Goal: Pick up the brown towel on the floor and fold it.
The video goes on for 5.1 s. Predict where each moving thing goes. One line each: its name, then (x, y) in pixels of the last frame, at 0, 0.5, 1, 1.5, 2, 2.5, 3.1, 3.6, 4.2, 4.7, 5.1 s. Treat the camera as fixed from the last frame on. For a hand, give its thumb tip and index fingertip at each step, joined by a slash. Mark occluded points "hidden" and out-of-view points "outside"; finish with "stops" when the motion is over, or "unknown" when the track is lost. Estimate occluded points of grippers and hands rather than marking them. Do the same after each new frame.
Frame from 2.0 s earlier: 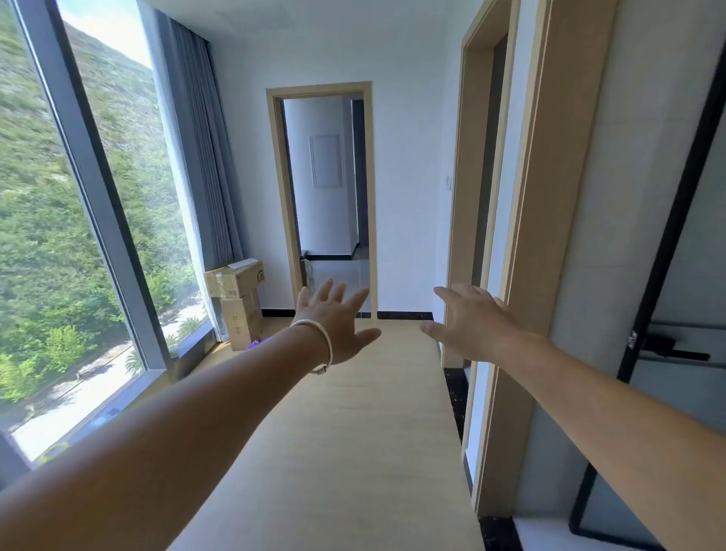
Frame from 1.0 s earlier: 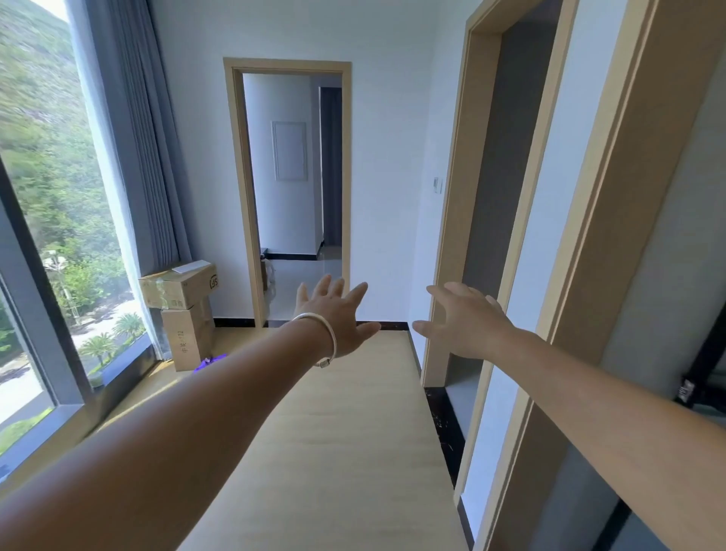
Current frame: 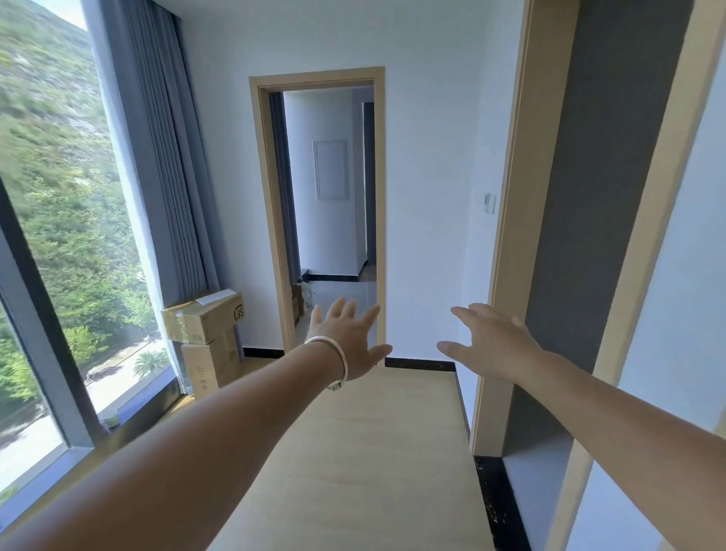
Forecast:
brown towel: hidden hidden hidden hidden hidden (234, 407) (234, 407) (234, 407) (234, 407) (234, 407) (222, 422)
left hand: (390, 344)/(377, 299) (380, 274)/(374, 247) (394, 263)/(388, 244) (400, 250)/(393, 236) (364, 238)/(357, 226) (314, 249)/(304, 241) (280, 272)/(266, 267) (254, 310)/(239, 312) (232, 379)/(217, 383) (224, 430)/(212, 426) (218, 444)/(213, 444)
right hand: (440, 339)/(454, 305) (411, 276)/(425, 255) (416, 263)/(425, 248) (422, 249)/(427, 238) (379, 239)/(381, 230) (327, 246)/(325, 238) (296, 264)/(287, 259) (275, 301)/(264, 297) (246, 357)/(234, 358) (237, 409)/(222, 411) (234, 416)/(231, 419)

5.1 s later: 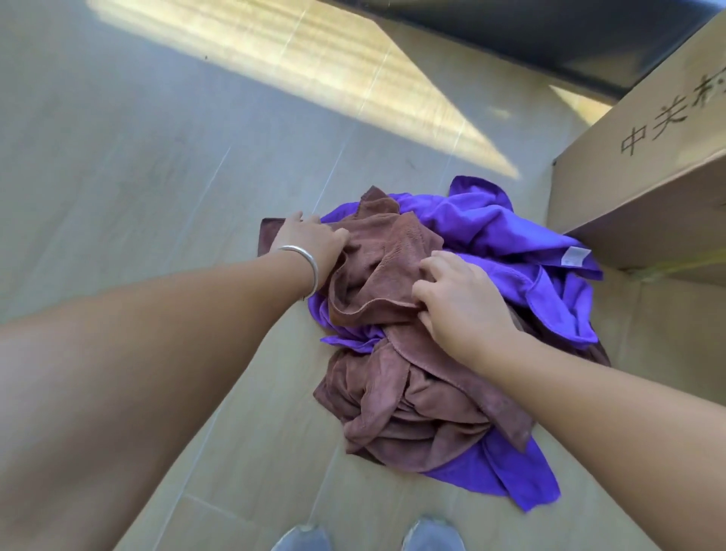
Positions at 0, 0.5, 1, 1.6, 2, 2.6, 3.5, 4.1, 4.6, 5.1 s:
brown towel: (379, 261) (290, 258) hidden hidden hidden outside outside (178, 545) (178, 545) outside
left hand: (326, 257)/(337, 241) (107, 322)/(140, 312) unknown
right hand: (419, 306)/(415, 294) (451, 297)/(436, 292) unknown

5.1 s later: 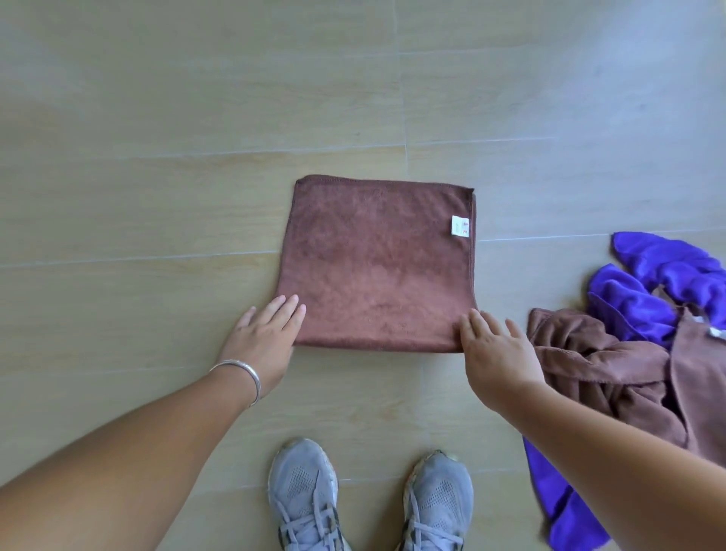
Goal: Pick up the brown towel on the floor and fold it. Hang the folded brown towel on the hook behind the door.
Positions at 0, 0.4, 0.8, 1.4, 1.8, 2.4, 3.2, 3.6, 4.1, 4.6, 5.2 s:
brown towel: (381, 267) (390, 247) (392, 162) hidden hidden hidden hidden hidden hidden hidden hidden
left hand: (288, 334)/(302, 297) (253, 258)/(281, 211) (74, 10)/outside unknown
right hand: (474, 345)/(462, 308) (557, 270)/(530, 236) outside/(723, 19) unknown

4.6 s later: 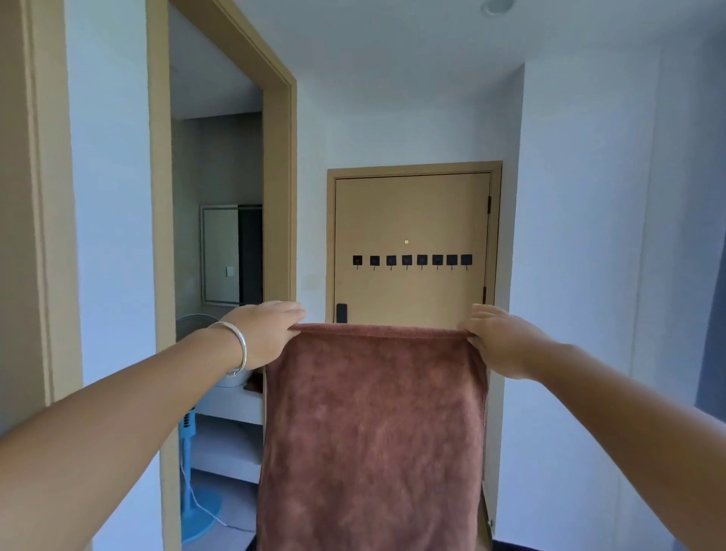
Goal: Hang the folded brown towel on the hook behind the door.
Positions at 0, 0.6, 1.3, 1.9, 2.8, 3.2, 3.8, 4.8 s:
brown towel: (374, 439) (391, 377) (353, 331) (359, 316) (354, 301) (348, 293) (353, 286) (354, 285)
left hand: (296, 325)/(297, 322) (334, 313)/(334, 312) (318, 287)/(319, 286) (327, 280)/(324, 280) (331, 274)/(330, 274) (326, 271)/(327, 271) (336, 267)/(339, 268) (346, 272)/(350, 265)
right hand: (466, 331)/(454, 336) (451, 313)/(444, 318) (400, 288)/(395, 288) (393, 278)/(389, 282) (382, 272)/(380, 277) (375, 268)/(372, 268) (375, 267)/(370, 267) (363, 273)/(360, 266)

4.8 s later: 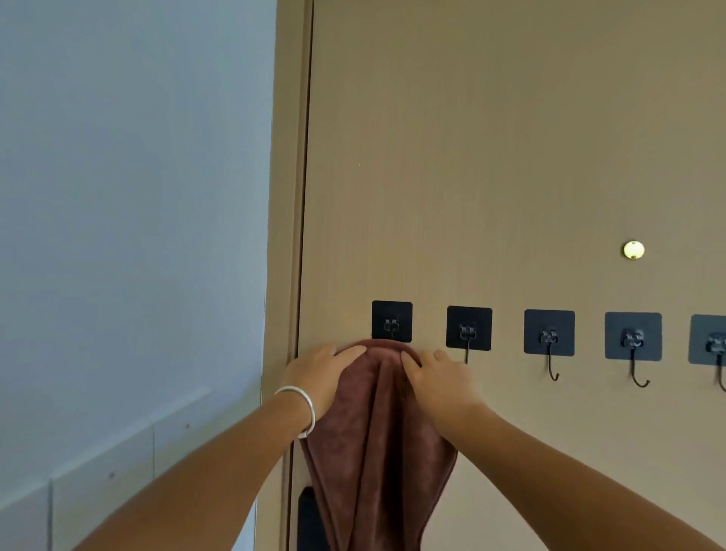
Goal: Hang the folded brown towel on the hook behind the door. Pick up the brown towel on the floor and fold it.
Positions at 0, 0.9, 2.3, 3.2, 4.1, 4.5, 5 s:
brown towel: (380, 443) (378, 470) hidden hidden hidden hidden hidden
left hand: (344, 369)/(359, 339) (342, 407)/(357, 411) outside unknown
right hand: (419, 381)/(404, 345) (420, 432)/(394, 402) unknown

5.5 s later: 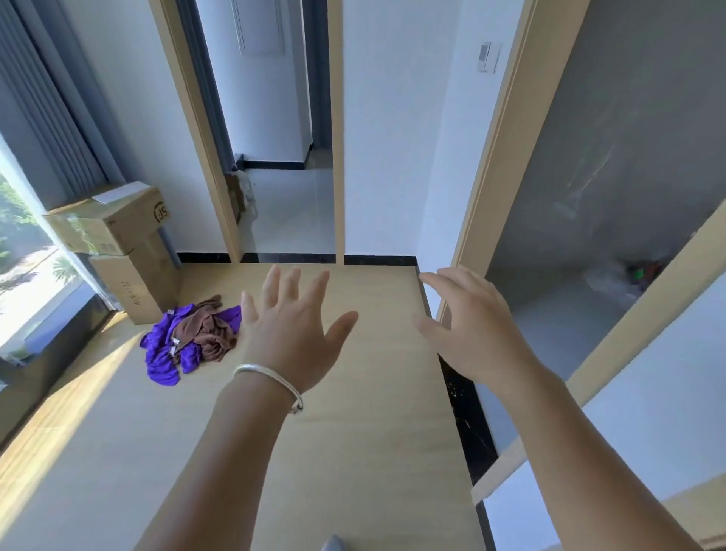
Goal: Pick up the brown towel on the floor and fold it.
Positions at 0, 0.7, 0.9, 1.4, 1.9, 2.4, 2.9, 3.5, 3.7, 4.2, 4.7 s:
left hand: (352, 308)/(324, 264) (323, 206)/(308, 183) (335, 189)/(320, 169) (353, 151)/(339, 137) (328, 127)/(316, 116) (279, 123)/(265, 114) (225, 132)/(205, 127) (190, 174)/(168, 176) (177, 202)/(156, 206) (169, 277)/(152, 278) (189, 327)/(179, 322)
right hand: (417, 311)/(422, 273) (374, 216)/(380, 192) (380, 191)/(386, 170) (391, 156)/(392, 140) (357, 129)/(359, 117) (305, 122)/(303, 111) (246, 126)/(237, 117) (203, 163)/(184, 157) (191, 187)/(171, 182) (185, 256)/(169, 255) (212, 304)/(198, 304)

